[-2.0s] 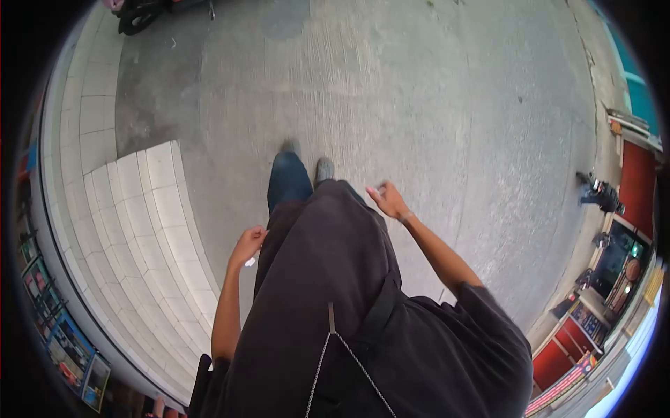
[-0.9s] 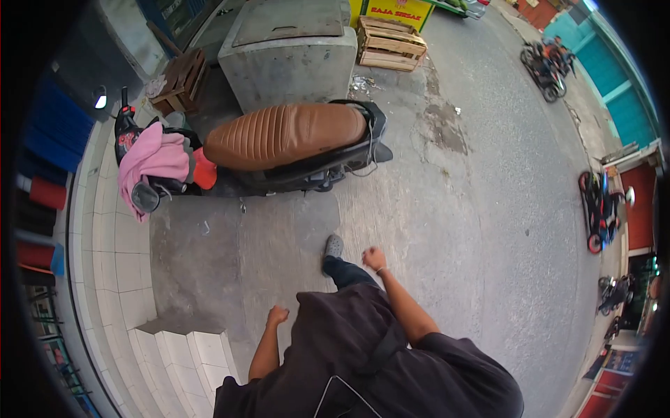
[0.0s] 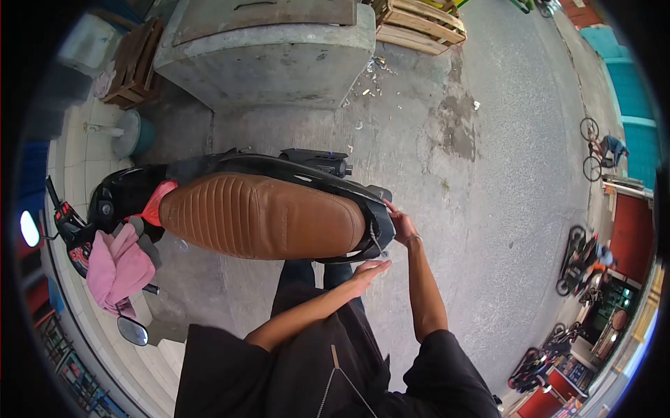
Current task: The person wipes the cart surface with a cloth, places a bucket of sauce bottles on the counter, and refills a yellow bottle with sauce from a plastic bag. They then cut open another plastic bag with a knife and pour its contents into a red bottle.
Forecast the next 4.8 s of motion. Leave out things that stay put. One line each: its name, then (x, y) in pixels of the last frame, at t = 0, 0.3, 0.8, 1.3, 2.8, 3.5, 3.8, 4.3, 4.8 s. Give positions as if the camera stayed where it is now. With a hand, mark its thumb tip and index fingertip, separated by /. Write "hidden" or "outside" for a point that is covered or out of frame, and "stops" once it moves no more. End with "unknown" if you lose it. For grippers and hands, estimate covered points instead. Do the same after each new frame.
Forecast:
braided bungee cord: (374, 238) (374, 238) (401, 226) (397, 264) outside outside outside outside outside
left hand: (388, 263)/(385, 264) (384, 255)/(384, 260) (364, 220)/(362, 211) (371, 227)/(370, 221) outside outside outside outside outside
right hand: (390, 214)/(382, 204) (385, 203)/(381, 192) (415, 224)/(419, 235) (412, 276)/(401, 285) outside outside outside outside outside

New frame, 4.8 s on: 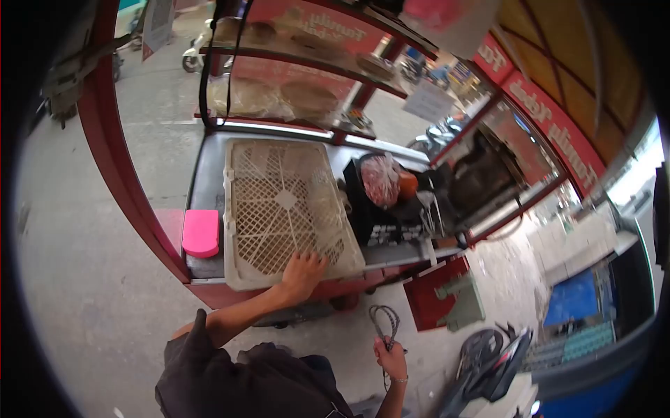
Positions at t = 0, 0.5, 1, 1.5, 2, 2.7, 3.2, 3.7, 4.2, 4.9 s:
braided bungee cord: (385, 325) (306, 235) hidden hidden hidden hidden hidden hidden hidden hidden
white plastic lidded basket: (287, 209) (294, 213) (279, 212) (300, 243) (241, 399) (156, 417) (83, 329) (61, 259) (59, 250) (133, 241)
red cart cabinet door: (198, 230) (198, 230) (198, 230) (198, 230) (195, 239) (191, 253) (180, 227) (142, 208) (105, 167) (105, 167)
left hand: (314, 276)/(319, 258) (329, 220)/(329, 210) (251, 215)/(231, 216) (266, 301)/(251, 304) outside outside (93, 356)/(92, 364) (60, 283)/(55, 282) (46, 263)/(44, 257) (126, 217)/(123, 216)
right hand: (376, 339)/(377, 349) (320, 248)/(309, 228) (340, 225)/(333, 220) (357, 249)/(351, 245) (279, 369)/(275, 357) (189, 314)/(190, 302) (175, 277)/(179, 283) (137, 269)/(146, 276) (96, 292)/(104, 298) (169, 288)/(174, 296)

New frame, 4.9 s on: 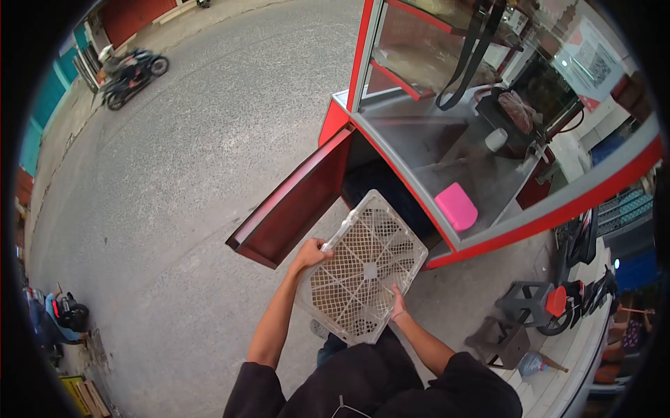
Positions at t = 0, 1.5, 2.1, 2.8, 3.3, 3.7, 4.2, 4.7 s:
white plastic lidded basket: (363, 270) (369, 184) hidden hidden hidden hidden hidden hidden
red cart cabinet door: (293, 201) (327, 199) (382, 282) hidden hidden hidden hidden hidden
left hand: (333, 254)/(324, 255) (331, 251)/(324, 248) (350, 313)/(353, 313) (390, 407)/(397, 401) unknown
right hand: (392, 284)/(387, 289) (360, 310)/(358, 301) (392, 305)/(386, 293) (370, 320)/(366, 308) outside outside outside outside

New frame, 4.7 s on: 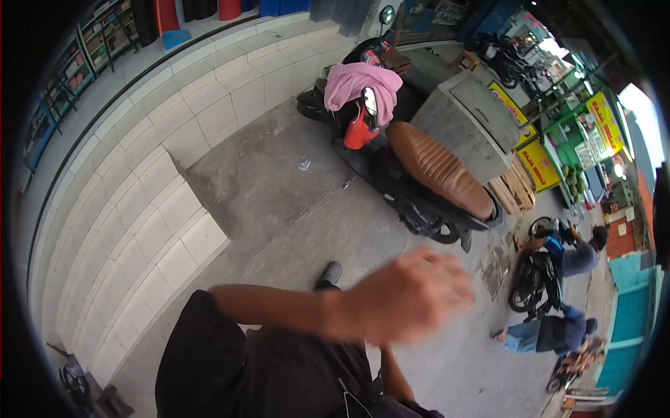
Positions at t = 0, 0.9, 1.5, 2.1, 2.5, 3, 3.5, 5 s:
pink cloth garment: (361, 89) (369, 84) (279, 68) (373, 177) (369, 200) (365, 267) (364, 307) outside
red plastic bag: (359, 131) (363, 127) (366, 125) (371, 139) (373, 135) (364, 174) (294, 202) outside
left hand: (432, 306)/(443, 295) (368, 63)/(373, 79) (302, 53)/(292, 65) (372, 151)/(362, 166) (365, 176)/(352, 189) (363, 251)/(352, 265) (369, 315)/(375, 323) outside
right hand: (367, 324)/(369, 327) (390, 70)/(386, 59) (392, 88)/(389, 89) (365, 112)/(364, 109) (374, 111)/(374, 111) (367, 150)/(369, 154) (301, 190)/(306, 193) unknown

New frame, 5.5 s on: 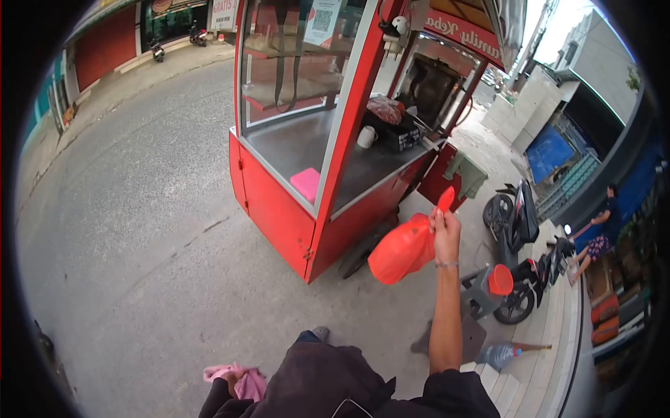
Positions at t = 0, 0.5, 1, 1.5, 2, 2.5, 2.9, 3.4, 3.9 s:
red cart cabinet door: (274, 212) (274, 212) (274, 212) (274, 212) (275, 210) (262, 202) (234, 192) stops
pink cloth garment: (237, 381) (312, 298) (359, 364) (301, 364) (251, 347) (250, 343) (271, 316) (275, 226) (281, 193)
red plastic bag: (403, 249) (370, 156) (352, 153) (358, 149) stops
left hand: (254, 378)/(239, 378) (318, 292)/(299, 307) (348, 349)/(349, 370) (295, 356)/(299, 376) (260, 341)/(252, 356) (257, 336)/(252, 351) (269, 304)/(269, 316) (286, 227)/(269, 220) (230, 234)/(223, 235)
right hand: (439, 210)/(430, 218) (384, 114)/(381, 121) (361, 118)/(359, 119) (320, 252)/(318, 239) (299, 241)/(313, 230) (294, 247)/(309, 233) (283, 300)/(289, 281) (300, 238)/(294, 242) (296, 188)/(294, 195)

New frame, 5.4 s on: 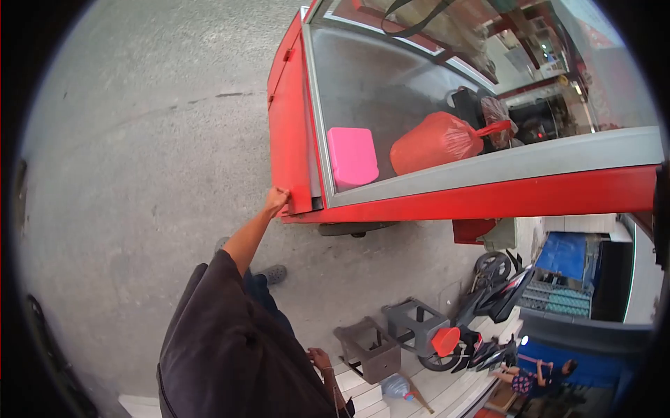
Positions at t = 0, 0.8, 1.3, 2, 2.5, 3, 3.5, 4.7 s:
red plastic bag: (437, 144) (437, 144) (437, 144) (437, 144) (437, 144) (437, 144) (439, 149) (469, 212)
left hand: (290, 190)/(289, 194) (296, 190)/(294, 191) (297, 196)/(293, 196) (297, 202)/(297, 197) (286, 245)/(281, 239) (490, 173)/(492, 162) (475, 134)/(469, 131) (481, 206)/(478, 207)
right hand: (310, 348)/(308, 349) (331, 319)/(331, 317) (285, 257)/(285, 254) (322, 300)/(322, 298) (390, 277)/(389, 273) (441, 238)/(438, 234) (430, 299)/(431, 306) (475, 267)/(473, 269)

